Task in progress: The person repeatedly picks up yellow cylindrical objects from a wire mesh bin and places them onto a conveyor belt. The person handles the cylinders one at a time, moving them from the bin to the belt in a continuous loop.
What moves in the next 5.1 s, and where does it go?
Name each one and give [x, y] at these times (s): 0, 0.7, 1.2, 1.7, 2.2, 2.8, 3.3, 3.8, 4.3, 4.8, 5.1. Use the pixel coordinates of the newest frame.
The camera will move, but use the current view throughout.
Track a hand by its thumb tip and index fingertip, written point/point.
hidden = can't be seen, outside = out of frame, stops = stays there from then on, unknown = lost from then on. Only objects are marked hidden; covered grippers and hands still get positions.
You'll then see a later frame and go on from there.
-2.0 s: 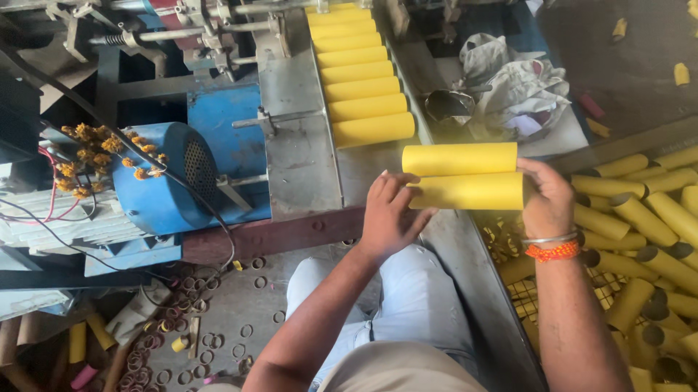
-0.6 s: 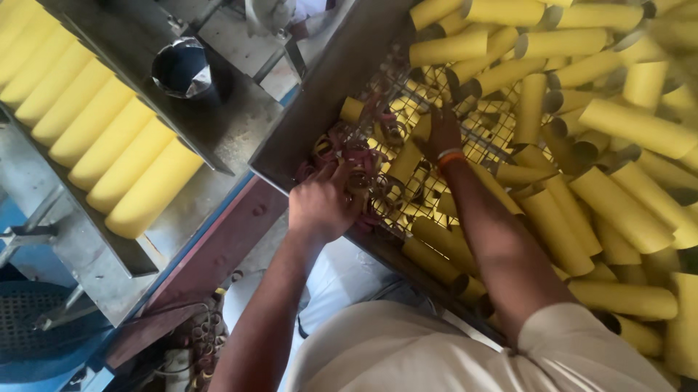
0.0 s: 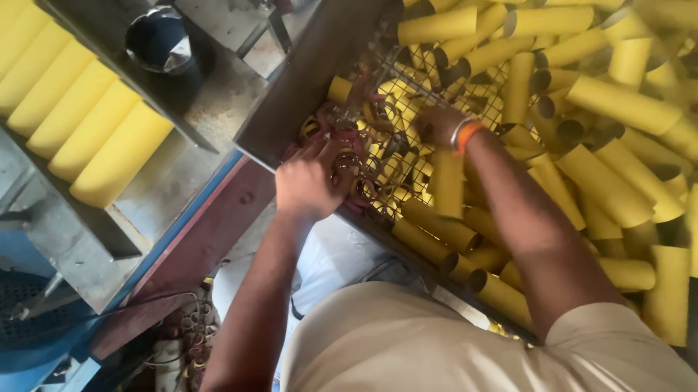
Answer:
pair of yellow tubes: [447, 180] [340, 74] [144, 168] [103, 154] stops
pair of yellow tubes: hidden hidden hidden hidden hidden [414, 201] [298, 78] [163, 172] [166, 182] [118, 170] [118, 170]
left hand: [351, 172]/[342, 140] [289, 207]/[264, 178] [193, 185]/[106, 139] [217, 183]/[164, 138] [373, 181]/[365, 144] [355, 197]/[350, 165] [241, 230]/[244, 229] [203, 236]/[143, 227] [190, 208]/[143, 190] [362, 187]/[354, 157] [364, 182]/[356, 154]
right hand: [434, 131]/[415, 129] [407, 20]/[397, 3] [162, 128]/[149, 120] [411, 118]/[408, 107] [409, 223]/[398, 209] [410, 168]/[393, 163] [354, 42]/[339, 17] [188, 112]/[166, 89] [312, 99]/[308, 90] [435, 217]/[432, 197] [439, 178]/[444, 165]

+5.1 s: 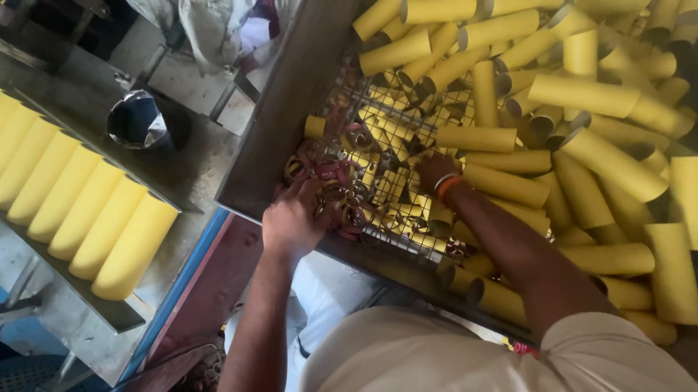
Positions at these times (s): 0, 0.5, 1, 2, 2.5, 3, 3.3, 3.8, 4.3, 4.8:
pair of yellow tubes: hidden [458, 142] [432, 156] [141, 245] [88, 235] stops
pair of yellow tubes: hidden hidden hidden hidden hidden hidden hidden [445, 222] [206, 189] [133, 242]
left hand: [333, 203]/[320, 179] [338, 205]/[325, 188] [330, 209]/[323, 193] [192, 242]/[130, 225] [237, 229]/[192, 213] [336, 222]/[322, 200] [333, 223]/[321, 203] [327, 227]/[321, 214] [192, 298]/[172, 306] [172, 258]/[97, 238]
right hand: [419, 180]/[421, 167] [488, 129]/[506, 117] [464, 130]/[469, 103] [153, 209]/[146, 206] [424, 141]/[424, 134] [447, 169]/[446, 154] [424, 191]/[418, 181] [418, 190]/[410, 183] [267, 124]/[248, 89] [146, 180]/[137, 179]

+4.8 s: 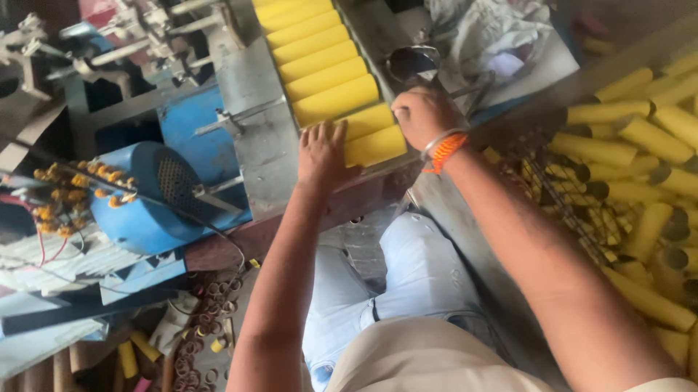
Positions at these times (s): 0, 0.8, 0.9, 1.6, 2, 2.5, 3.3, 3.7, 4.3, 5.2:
pair of yellow tubes: [360, 136] [336, 114] stops
pair of yellow tubes: hidden hidden hidden [527, 291] [535, 144] [369, 139] [339, 120] stops
pair of yellow tubes: hidden hidden hidden hidden hidden hidden hidden hidden [513, 290] [409, 144]
left hand: [361, 168]/[342, 116] [502, 231]/[509, 198] [501, 230]/[507, 202] [495, 228]/[494, 209] [427, 213]/[420, 210] [362, 181]/[325, 134] [455, 213]/[460, 165] [493, 231]/[492, 203] [485, 234]/[485, 212] [335, 184]/[312, 164]
right hand: [401, 107]/[397, 102] [534, 279]/[533, 259] [526, 280]/[522, 262] [543, 261]/[529, 253] [618, 136]/[626, 113] [405, 114]/[402, 99] [542, 260]/[548, 256] [471, 257]/[485, 243] [512, 258]/[510, 250] [453, 129]/[466, 102]

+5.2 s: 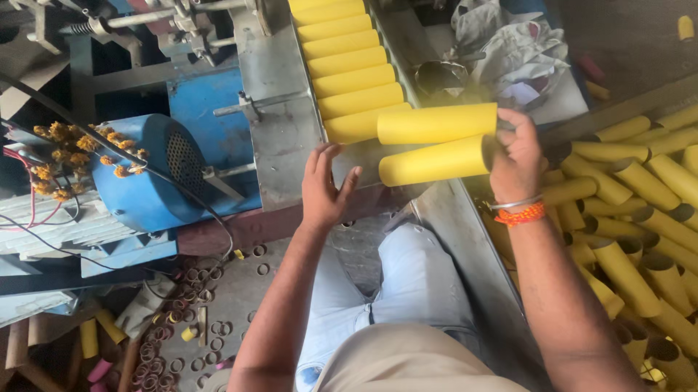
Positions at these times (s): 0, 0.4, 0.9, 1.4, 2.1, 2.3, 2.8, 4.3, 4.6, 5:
pair of yellow tubes: [438, 142] [402, 140] [385, 146] [350, 53] stops
pair of yellow tubes: hidden hidden hidden hidden hidden [521, 240] [499, 125] [366, 105] stops
left hand: [358, 169]/[339, 146] [399, 170]/[372, 109] [378, 178]/[378, 121] [501, 231]/[513, 193] [491, 221]/[490, 205] [484, 222]/[485, 206] [456, 233]/[462, 217] [508, 241]/[517, 215] [509, 243]/[519, 213] [518, 232]/[520, 205]
right hand: [482, 134]/[497, 111] [439, 135]/[438, 113] [510, 173]/[514, 162] [469, 238]/[467, 219] [468, 243]/[468, 242] [522, 206]/[522, 209] [567, 124]/[571, 107] [511, 246]/[508, 224] [508, 244]/[511, 212] [500, 227]/[502, 199]

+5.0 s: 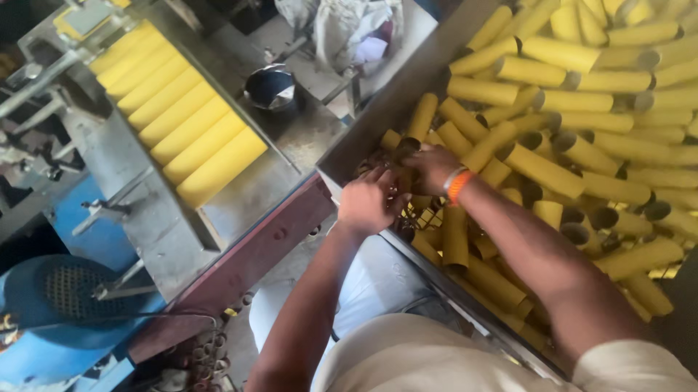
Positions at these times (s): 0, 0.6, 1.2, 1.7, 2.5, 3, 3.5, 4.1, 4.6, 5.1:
yellow tube: [401, 185] [272, 191] [201, 167] stops
yellow tube: [425, 198] [361, 216] [319, 206] [251, 202] [211, 176] stops
pair of yellow tubes: hidden hidden hidden hidden [441, 166] [446, 181] [430, 160] [245, 177] [238, 188] [215, 185]
left hand: [408, 197]/[398, 171] [301, 201]/[269, 157] [342, 226]/[301, 181] [270, 213]/[251, 172] [400, 205]/[393, 186] [400, 197]/[390, 182] [384, 208]/[379, 188] [283, 215]/[215, 186] [266, 214]/[215, 177] [398, 207]/[390, 174]
right hand: [410, 188]/[399, 162] [398, 158]/[384, 118] [349, 173]/[344, 156] [394, 154]/[394, 142] [446, 168]/[444, 166] [426, 172]/[423, 167] [459, 135]/[451, 122] [294, 131]/[278, 119] [378, 134]/[374, 127] [452, 218]/[441, 196]

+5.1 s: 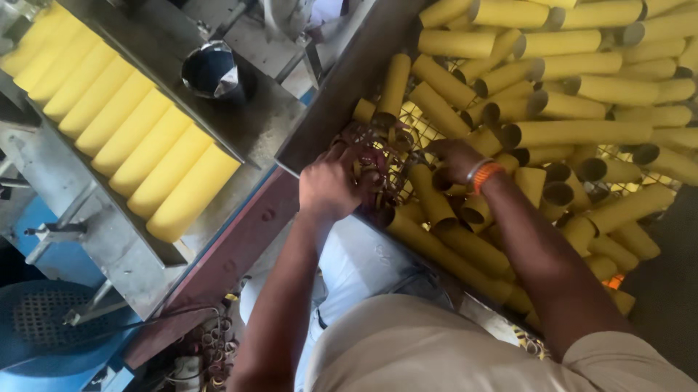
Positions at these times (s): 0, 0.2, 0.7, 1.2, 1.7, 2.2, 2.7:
pair of yellow tubes: hidden hidden [458, 198] [351, 189] [186, 213] [190, 190] [180, 193]
left hand: [374, 177]/[362, 141] [374, 179]/[364, 151] [369, 175]/[360, 161] [345, 193]/[302, 140] [282, 215]/[189, 168] [241, 197]/[189, 159] [334, 185]/[309, 134]
right hand: [438, 176]/[425, 153] [433, 178]/[410, 165] [470, 185]/[455, 179] [440, 117]/[421, 105] [261, 130]/[246, 111] [246, 132]/[225, 126] [444, 170]/[447, 145]

